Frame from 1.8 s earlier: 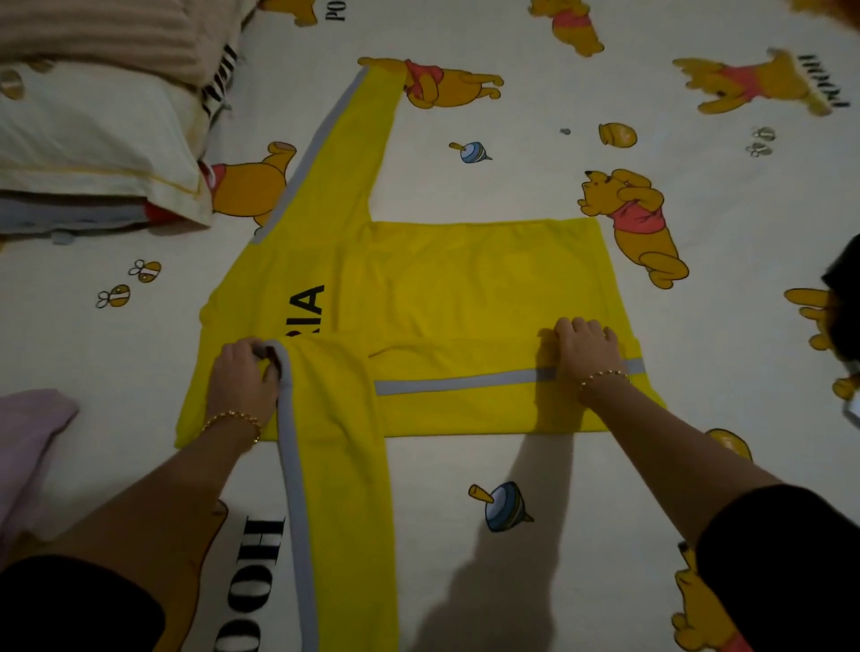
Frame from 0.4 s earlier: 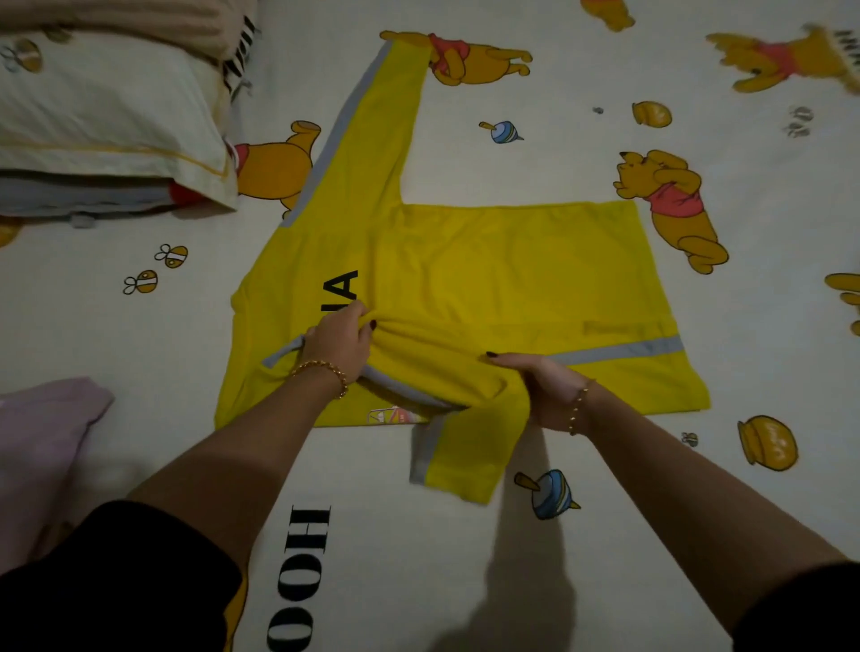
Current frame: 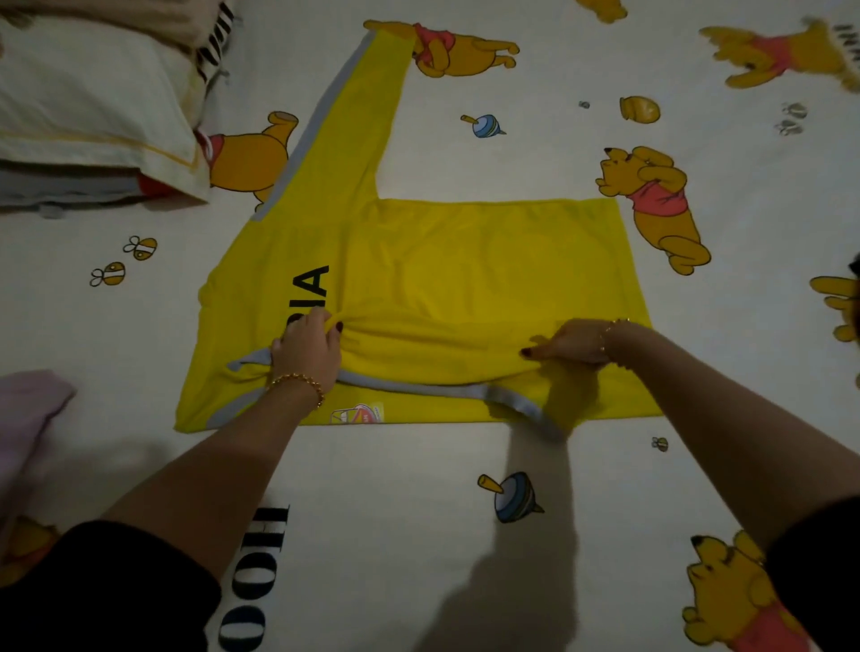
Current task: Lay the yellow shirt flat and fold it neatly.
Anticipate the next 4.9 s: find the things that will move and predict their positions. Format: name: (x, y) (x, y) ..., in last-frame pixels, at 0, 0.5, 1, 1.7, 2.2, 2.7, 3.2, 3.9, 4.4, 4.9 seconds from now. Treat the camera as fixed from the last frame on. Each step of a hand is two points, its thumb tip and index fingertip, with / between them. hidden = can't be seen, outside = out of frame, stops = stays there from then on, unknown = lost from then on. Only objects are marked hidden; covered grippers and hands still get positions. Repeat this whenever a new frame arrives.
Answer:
yellow long-sleeved shirt: (417, 307) (429, 307) (426, 304) (424, 307) (422, 385) (414, 431) (401, 425) (391, 409) (419, 421) (438, 412)
left hand: (332, 324)/(326, 318) (353, 383)/(349, 333) (298, 352)/(338, 290) (281, 419)/(317, 350) (247, 534)/(313, 451) (202, 595)/(238, 512) (156, 528)/(157, 529) (139, 514)/(131, 513) (314, 369)/(313, 357) (380, 337)/(389, 282)
right hand: (519, 350)/(556, 368) (531, 367)/(534, 308) (596, 303)/(576, 262) (590, 387)/(577, 340) (627, 489)/(603, 435) (551, 519)/(522, 480) (267, 425)/(239, 400) (242, 383)/(219, 358) (489, 332)/(480, 309) (556, 328)/(550, 285)

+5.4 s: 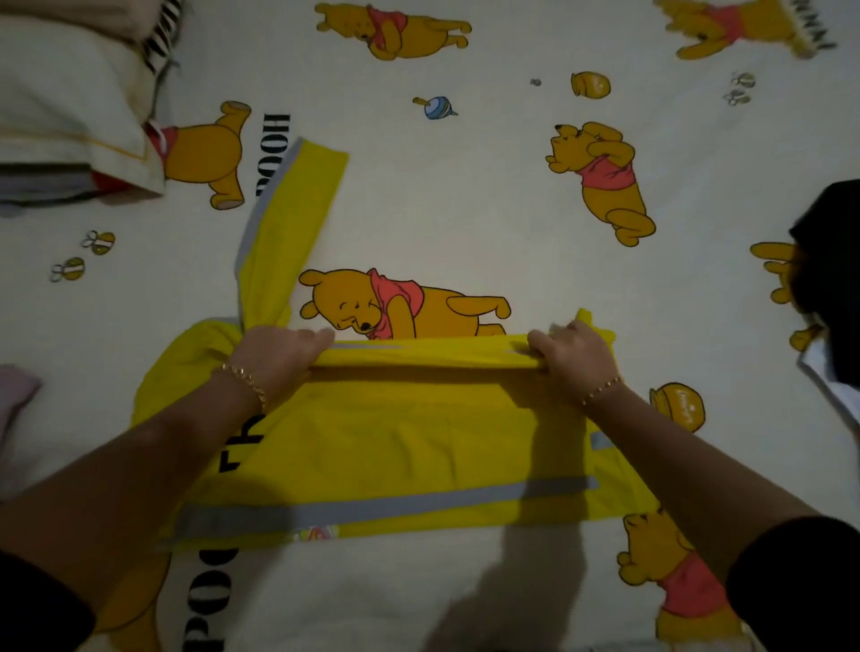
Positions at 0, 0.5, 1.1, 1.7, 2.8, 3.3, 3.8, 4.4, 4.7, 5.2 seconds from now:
yellow long-sleeved shirt: (390, 430) (381, 451) (391, 443) (377, 443) (344, 448) (378, 453) (383, 447) (380, 442) (381, 444) (389, 442)
left hand: (301, 382)/(314, 346) (349, 427)/(330, 432) (359, 367)/(365, 355) (359, 414)/(364, 383) (239, 369)/(239, 329) (326, 405)/(309, 397) (271, 487)/(280, 465) (304, 421)/(290, 411) (314, 406)/(309, 397) (373, 451)/(361, 405)
right hand: (532, 359)/(539, 351) (528, 410)/(543, 398) (587, 357)/(578, 342) (517, 404)/(545, 367) (272, 327)/(278, 315) (414, 403)/(456, 381) (525, 423)/(519, 405) (523, 406)/(524, 384) (573, 404)/(560, 387) (484, 433)/(498, 384)

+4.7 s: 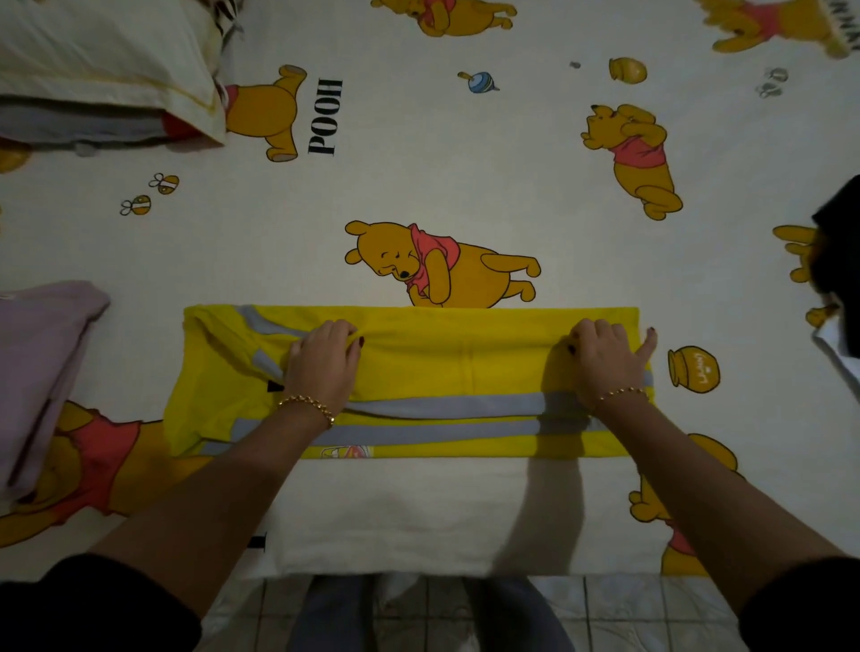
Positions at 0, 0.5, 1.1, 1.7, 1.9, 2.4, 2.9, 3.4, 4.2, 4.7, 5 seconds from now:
yellow long-sleeved shirt: (414, 380) (421, 381) (414, 383) (443, 383) (440, 387) (403, 383) (354, 373) (322, 380) (423, 214) (429, 286) (428, 290)
left hand: (357, 338)/(350, 331) (406, 386)/(395, 347) (503, 385)/(487, 357) (546, 349)/(541, 374) (564, 374)/(552, 392) (478, 383)/(450, 366) (367, 364)/(368, 350) (257, 378)/(257, 371) (332, 320)/(344, 307) (378, 315)/(365, 314) (359, 328)/(361, 341)
right hand: (596, 357)/(585, 341) (510, 379)/(525, 336) (588, 359)/(619, 367) (593, 362)/(588, 347) (602, 353)/(594, 350) (539, 365)/(547, 359) (467, 330)/(444, 338) (351, 359)/(393, 362) (443, 285)/(430, 253) (492, 308)/(513, 302) (511, 309)/(508, 328)

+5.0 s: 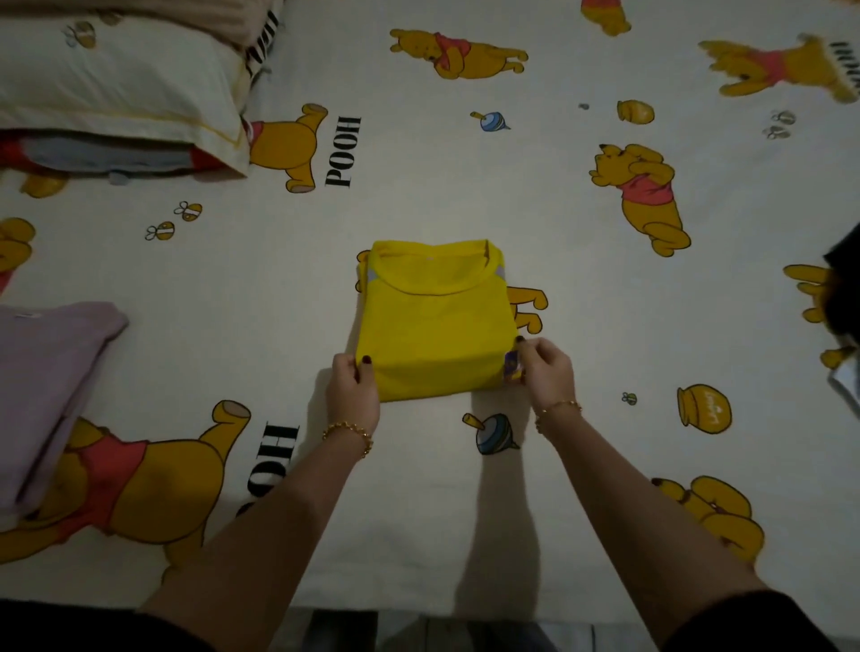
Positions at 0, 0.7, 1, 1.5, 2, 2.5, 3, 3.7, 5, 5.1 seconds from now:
yellow long-sleeved shirt: (435, 320) (437, 407) (434, 398) (433, 384) (435, 394) (433, 425) (435, 420) (431, 409) (82, 577) (37, 633)
left hand: (366, 355)/(368, 368) (366, 357)/(361, 396) (352, 355)/(353, 368) (363, 331)/(358, 339) (368, 441)/(364, 480) (344, 490)/(343, 517) (412, 446)/(390, 400) (391, 364)/(366, 330) (55, 453)/(50, 470) (10, 491)/(12, 505)
right hand: (518, 341)/(514, 360) (501, 348)/(504, 366) (499, 328)/(503, 337) (501, 309)/(507, 321) (512, 430)/(512, 462) (508, 494)/(514, 505) (457, 439)/(486, 400) (482, 362)/(506, 331) (280, 494)/(319, 455) (253, 522)/(293, 481)

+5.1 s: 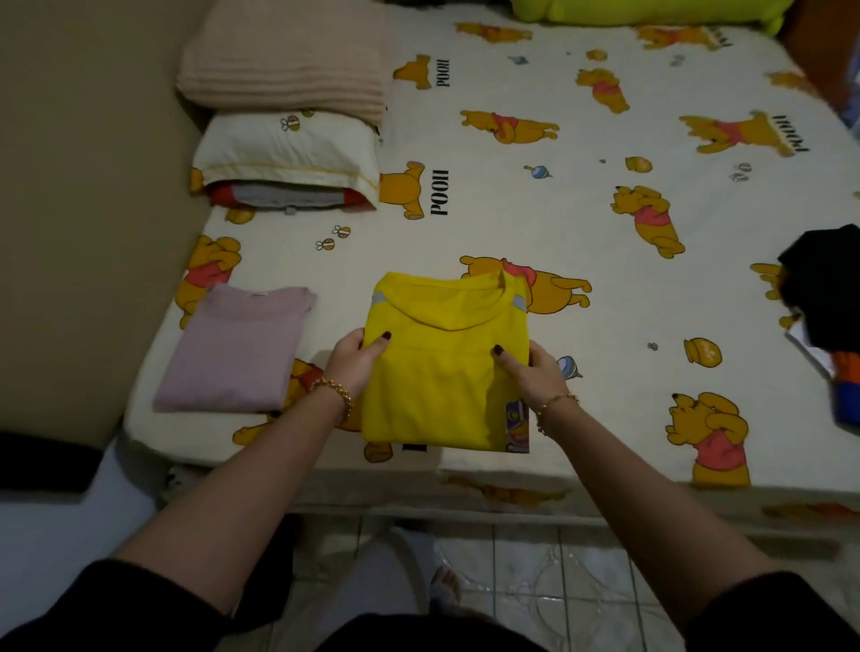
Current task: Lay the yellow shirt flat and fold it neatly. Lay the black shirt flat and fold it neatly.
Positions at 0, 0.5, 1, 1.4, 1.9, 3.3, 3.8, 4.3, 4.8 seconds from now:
yellow long-sleeved shirt: (446, 363) (331, 360) (226, 336) (238, 330) (232, 328) (240, 329) (243, 311) (243, 311) hidden
left hand: (386, 335)/(391, 339) (275, 343)/(281, 348) (184, 319)/(194, 319) (199, 325)/(203, 322) (186, 341)/(185, 359) (223, 328)/(216, 305) (234, 294)/(234, 267) (631, 275)/(636, 265) outside
right hand: (497, 348)/(500, 342) (383, 343)/(390, 341) (271, 327)/(285, 328) (274, 333)/(291, 341) (277, 353)/(285, 365) (256, 329)/(282, 305) (342, 299)/(361, 268) (795, 356)/(806, 326) outside

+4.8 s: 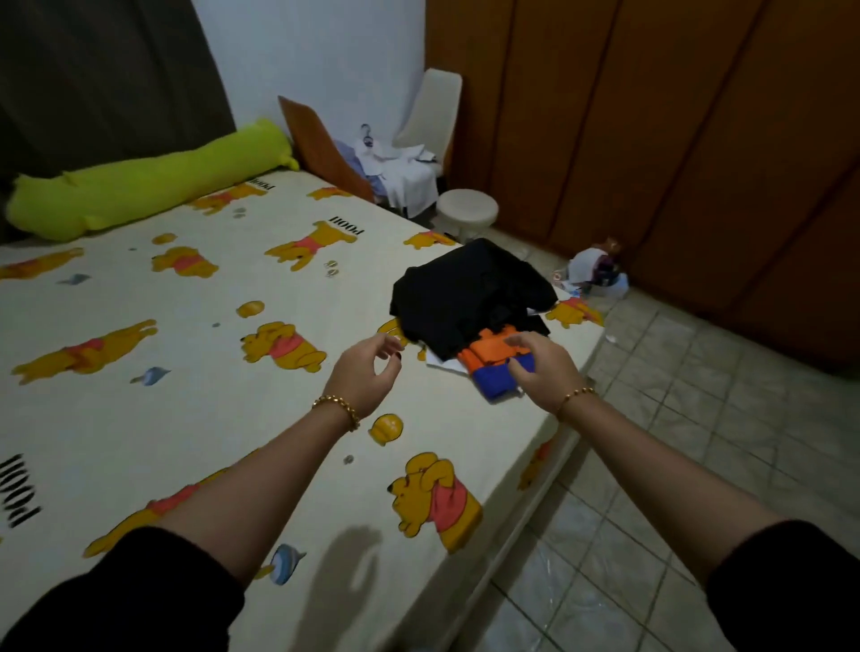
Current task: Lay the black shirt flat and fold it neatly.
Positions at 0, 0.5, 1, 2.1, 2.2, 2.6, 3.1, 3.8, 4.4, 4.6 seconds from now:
black shirt: (470, 293) (470, 293) (469, 279) (466, 204) (472, 209) (484, 164) (403, 83) (187, 147) (184, 194) (198, 243)
left hand: (395, 355)/(401, 351) (437, 300)/(437, 297) (426, 344)/(434, 315) unknown
right hand: (510, 360)/(507, 340) (515, 298)/(508, 288) (489, 320)/(462, 298) (497, 88)/(480, 84) (507, 93)/(490, 90) (546, 18)/(527, 15) outside outside outside outside

